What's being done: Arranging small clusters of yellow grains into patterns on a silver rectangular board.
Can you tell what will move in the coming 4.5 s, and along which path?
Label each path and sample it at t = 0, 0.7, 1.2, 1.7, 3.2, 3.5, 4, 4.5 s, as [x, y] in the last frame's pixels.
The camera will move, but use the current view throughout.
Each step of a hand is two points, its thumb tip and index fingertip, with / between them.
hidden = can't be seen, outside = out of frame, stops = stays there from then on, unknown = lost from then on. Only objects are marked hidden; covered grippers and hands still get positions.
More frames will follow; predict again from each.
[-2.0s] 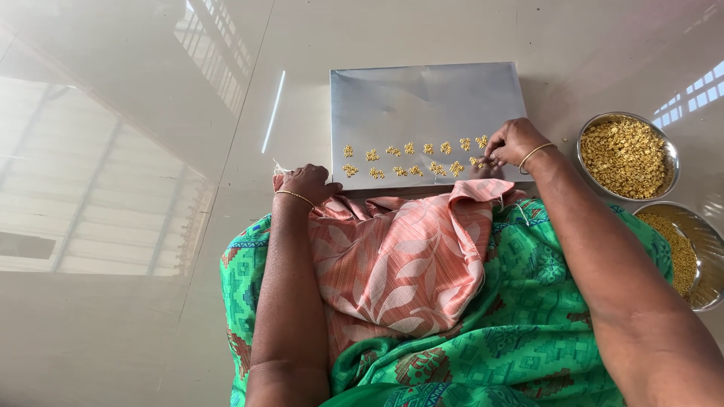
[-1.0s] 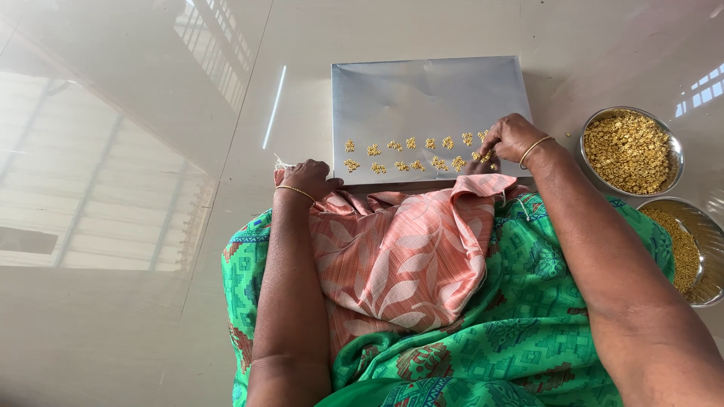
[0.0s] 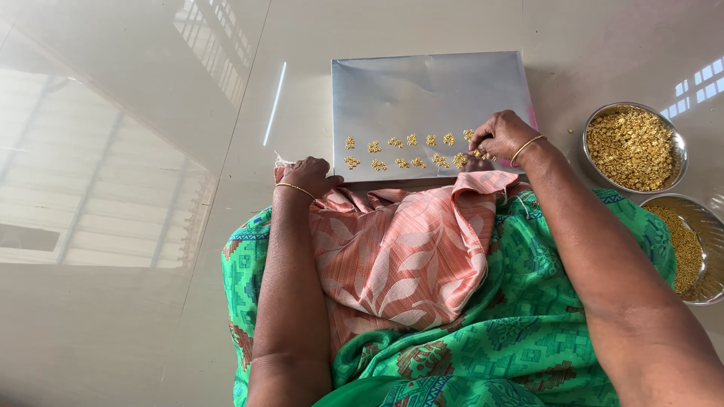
right hand: [482, 148]/[471, 147] [483, 145]/[471, 144] [507, 137]/[494, 137] [502, 153]/[489, 154] [517, 129]/[506, 126] [503, 131]/[501, 126] [518, 124]/[509, 120] [498, 128]/[490, 121]

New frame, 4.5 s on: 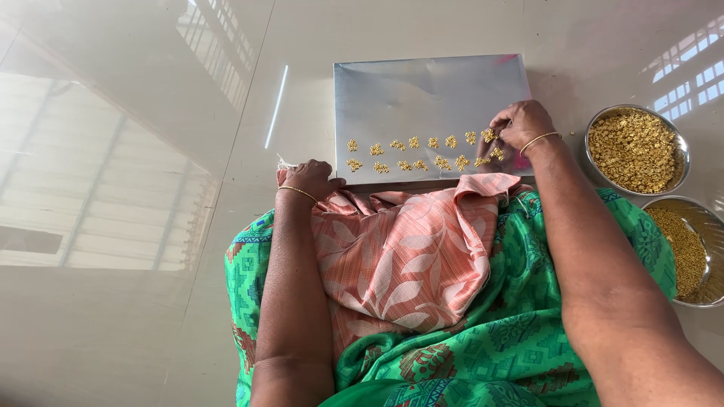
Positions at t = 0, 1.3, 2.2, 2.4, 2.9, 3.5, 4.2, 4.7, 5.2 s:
pinch of yellow grains: hidden hidden [525, 128] [514, 128] [508, 129] [503, 149] stops
right hand: [500, 130]/[492, 124] [595, 156]/[600, 142] [524, 129]/[520, 125] [518, 128]/[512, 122] [514, 126]/[508, 123] [511, 150]/[501, 143] [514, 140]/[504, 136] [505, 146]/[489, 142] [513, 141]/[499, 136]

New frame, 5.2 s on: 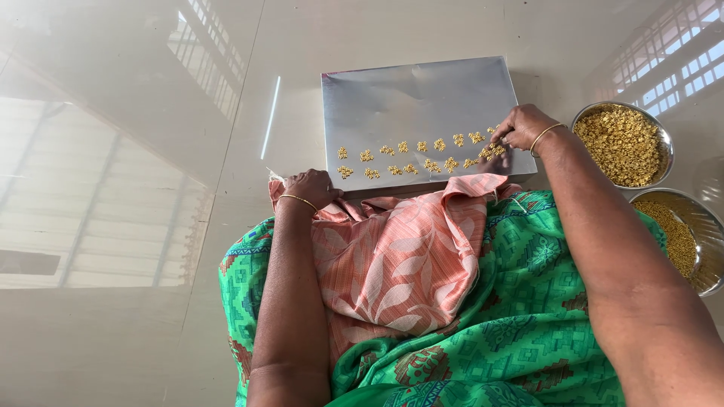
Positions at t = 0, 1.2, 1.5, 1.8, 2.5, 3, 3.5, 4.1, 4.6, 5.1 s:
pinch of yellow grains: [497, 145] [517, 146] stops
pinch of yellow grains: hidden hidden hidden hidden hidden hidden [579, 122] [504, 126] [500, 125] [509, 128]
right hand: [505, 140]/[492, 136] [521, 135]/[511, 135] [527, 142]/[513, 138] [527, 145]/[515, 136] [537, 135]/[524, 133] [589, 148]/[587, 139] [582, 120]/[583, 115] [513, 124]/[503, 120] stops

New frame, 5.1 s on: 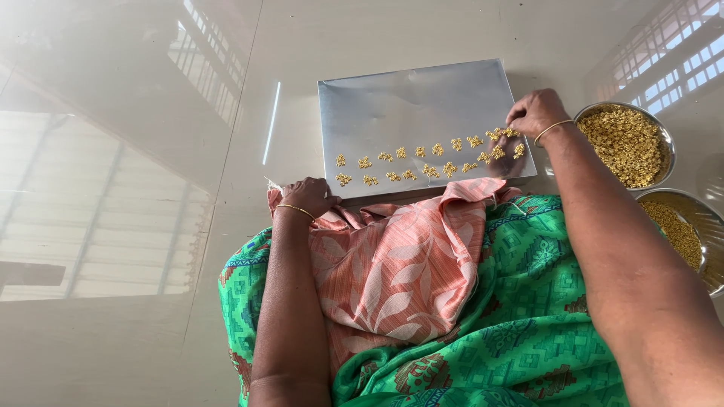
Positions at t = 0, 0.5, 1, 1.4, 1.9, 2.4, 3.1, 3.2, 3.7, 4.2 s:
right hand: [512, 126]/[507, 122] [494, 147]/[486, 144] [517, 140]/[512, 132] [516, 148]/[510, 138] [511, 149]/[504, 143] [499, 154]/[490, 149] [527, 126]/[521, 115] [532, 129]/[525, 115] [524, 126]/[515, 117] [524, 128]/[518, 122]

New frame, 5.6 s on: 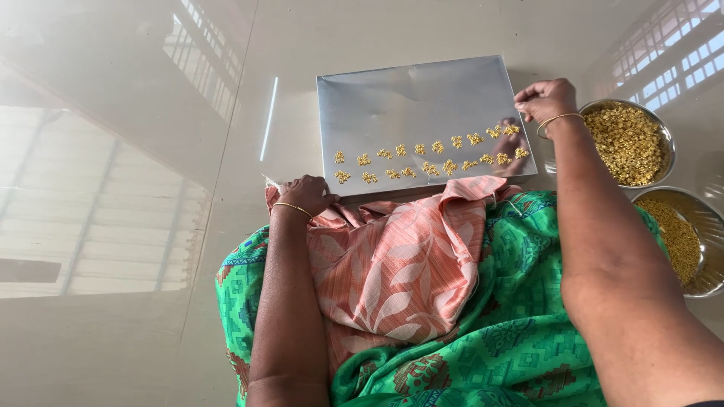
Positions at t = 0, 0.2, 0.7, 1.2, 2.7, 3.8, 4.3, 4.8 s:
right hand: [517, 104]/[516, 99] [509, 113]/[506, 107] [509, 120]/[508, 113] [508, 134]/[505, 127] [595, 131]/[610, 120] [623, 126]/[646, 121] [513, 106]/[510, 102] [513, 104]/[507, 105]

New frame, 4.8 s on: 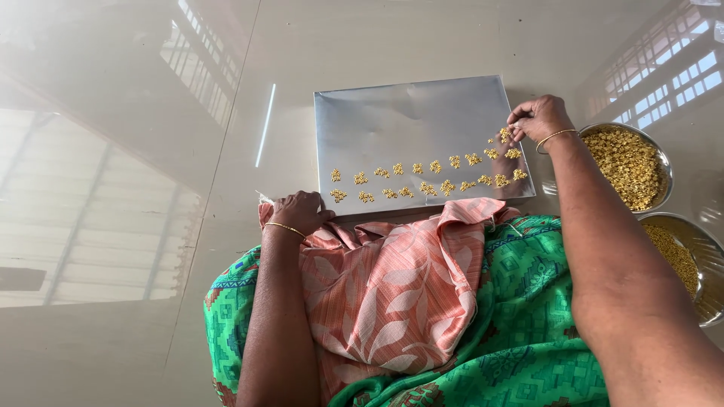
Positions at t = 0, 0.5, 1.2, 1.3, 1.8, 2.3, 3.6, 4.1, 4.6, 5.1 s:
right hand: [514, 122]/[508, 123] [515, 118]/[513, 116] [496, 140]/[495, 130] [503, 132]/[502, 123] [505, 129]/[506, 122] [505, 106]/[502, 103] [554, 126]/[552, 124] [542, 136]/[543, 133] [539, 142]/[544, 137] [500, 129]/[493, 124]

